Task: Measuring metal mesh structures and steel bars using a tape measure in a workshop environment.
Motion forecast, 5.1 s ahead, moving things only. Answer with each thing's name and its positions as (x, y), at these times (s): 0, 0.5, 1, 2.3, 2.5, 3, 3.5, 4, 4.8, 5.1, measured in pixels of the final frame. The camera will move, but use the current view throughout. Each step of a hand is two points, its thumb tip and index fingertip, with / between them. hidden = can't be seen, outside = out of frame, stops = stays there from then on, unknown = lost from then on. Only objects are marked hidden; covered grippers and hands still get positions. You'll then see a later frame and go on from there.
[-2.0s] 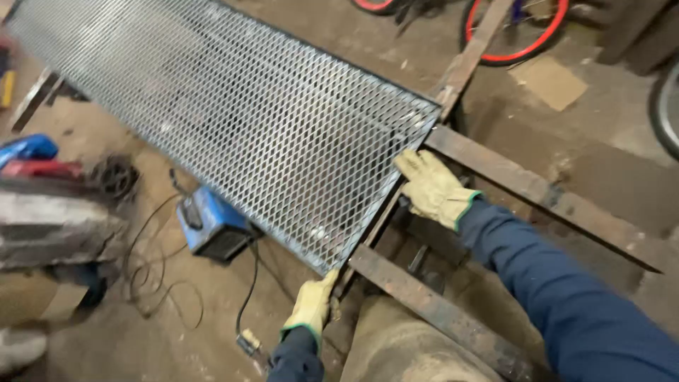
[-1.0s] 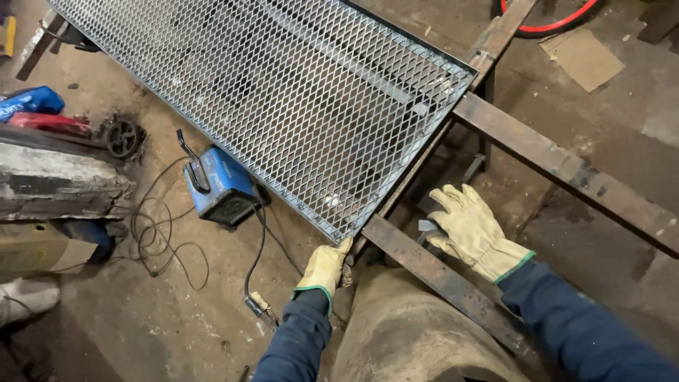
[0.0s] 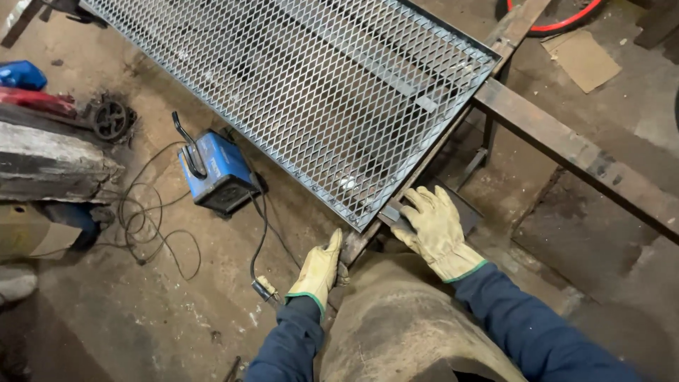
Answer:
small steel hinge piece: hidden hidden (358, 256) (424, 240) (436, 237) (445, 241) (444, 238) (445, 232) (484, 90) (483, 88)
left hand: (339, 231)/(345, 257) (343, 234)/(351, 256) (328, 226)/(378, 239) (424, 248)/(433, 237) (424, 237)/(435, 242) (432, 235)/(445, 241) (431, 239)/(433, 237) (432, 233)/(433, 233) (390, 232)/(395, 234) (389, 233)/(394, 236)
right hand: (395, 230)/(392, 201) (383, 236)/(393, 207) (374, 280)/(383, 236) (434, 255)/(441, 222) (433, 257)/(450, 212) (439, 256)/(448, 223) (447, 254)/(458, 219) (453, 247)/(460, 214) (485, 111)/(502, 84) (484, 103)/(494, 82)

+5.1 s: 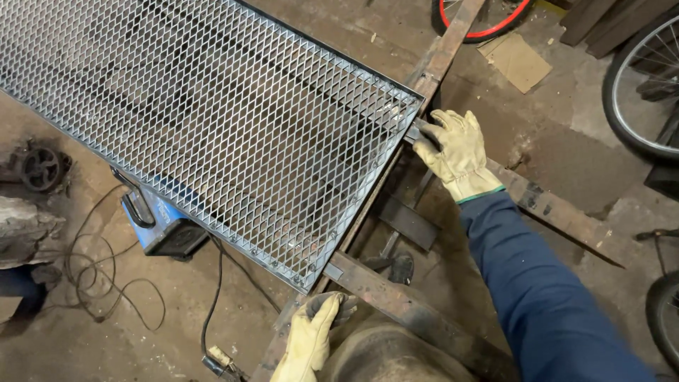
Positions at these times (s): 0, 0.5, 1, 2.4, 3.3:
left hand: (336, 298)/(344, 297) (334, 300)/(343, 298) (316, 318)/(327, 312) outside outside
right hand: (417, 148)/(424, 126) (416, 143)/(424, 123) (422, 165)/(447, 129) (357, 253)/(345, 243) outside

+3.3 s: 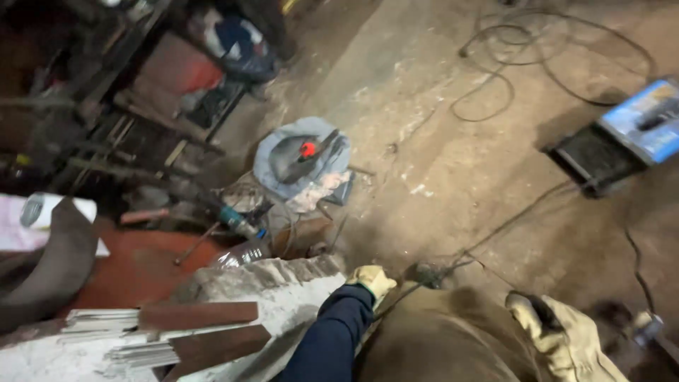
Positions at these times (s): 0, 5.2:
right hand: (540, 322)/(544, 322) outside

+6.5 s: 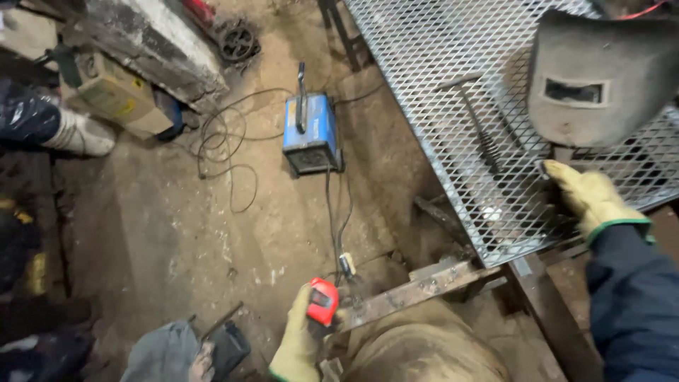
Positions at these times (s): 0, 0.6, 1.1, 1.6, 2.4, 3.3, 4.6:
handheld welding mask: (594, 83) (593, 117) stops
red tape measure: (321, 302) (381, 350) (391, 357) (434, 361) (496, 356) (615, 243) (552, 339)
left hand: (301, 285)/(325, 288) (355, 318)/(392, 318) outside/(384, 332) (430, 374)/(431, 344) (483, 358)/(485, 351) (478, 276)/(477, 277) (514, 293)/(528, 301)
right hand: (556, 168)/(547, 173) (387, 369)/(368, 322) outside/(390, 341) outside/(443, 341) (495, 377)/(493, 318) (624, 254)/(599, 233) (553, 364)/(541, 315)

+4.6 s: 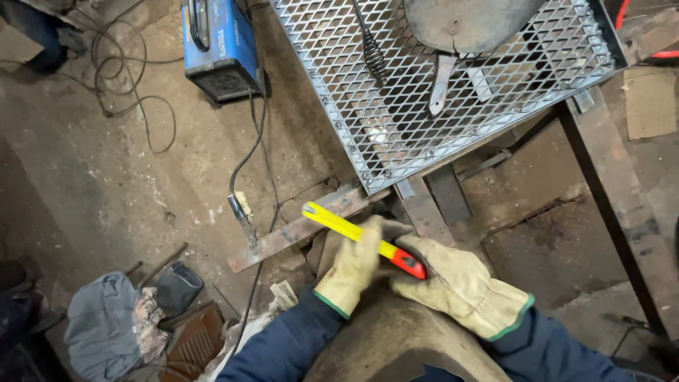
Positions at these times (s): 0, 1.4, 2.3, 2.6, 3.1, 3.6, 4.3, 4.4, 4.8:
red tape measure: (410, 263) (369, 257) (363, 268) (364, 270) (366, 272) (424, 267) (495, 155) (496, 146) (489, 147)
left hand: (379, 222)/(399, 226) (352, 187)/(368, 216) (348, 203)/(367, 214) (349, 204)/(368, 215) (352, 208)/(371, 219) (381, 240)/(391, 224) (396, 250)/(392, 243) (396, 244)/(392, 237) (400, 215)/(398, 209)
right hand: (403, 288)/(402, 241) (456, 206)/(453, 208) (393, 216)/(406, 188) (392, 212)/(406, 191) (389, 222)/(414, 182) (419, 280)/(407, 239) (491, 160)/(489, 140) (492, 158)/(482, 142) (488, 155)/(479, 142)

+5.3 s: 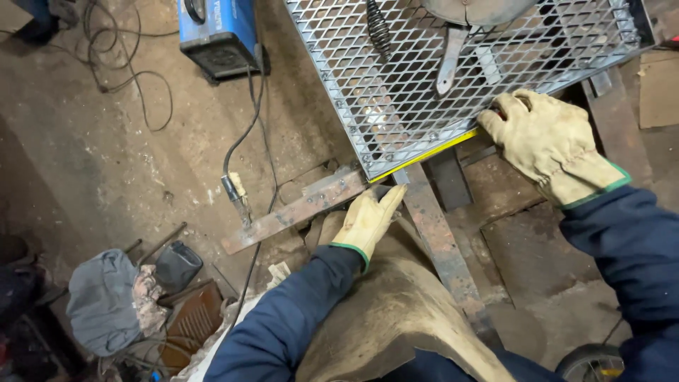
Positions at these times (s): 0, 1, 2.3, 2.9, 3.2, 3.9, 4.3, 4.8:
left hand: (397, 196)/(398, 192) (377, 201)/(402, 176) (394, 197)/(408, 183) (384, 201)/(403, 175) (383, 195)/(406, 173) (404, 193)/(409, 189) (392, 202)/(413, 181) (394, 200)/(410, 182)
right hand: (488, 125)/(492, 113) (500, 128)/(485, 115) (499, 129)/(483, 114) (502, 129)/(484, 116) (499, 129)/(485, 116) stops

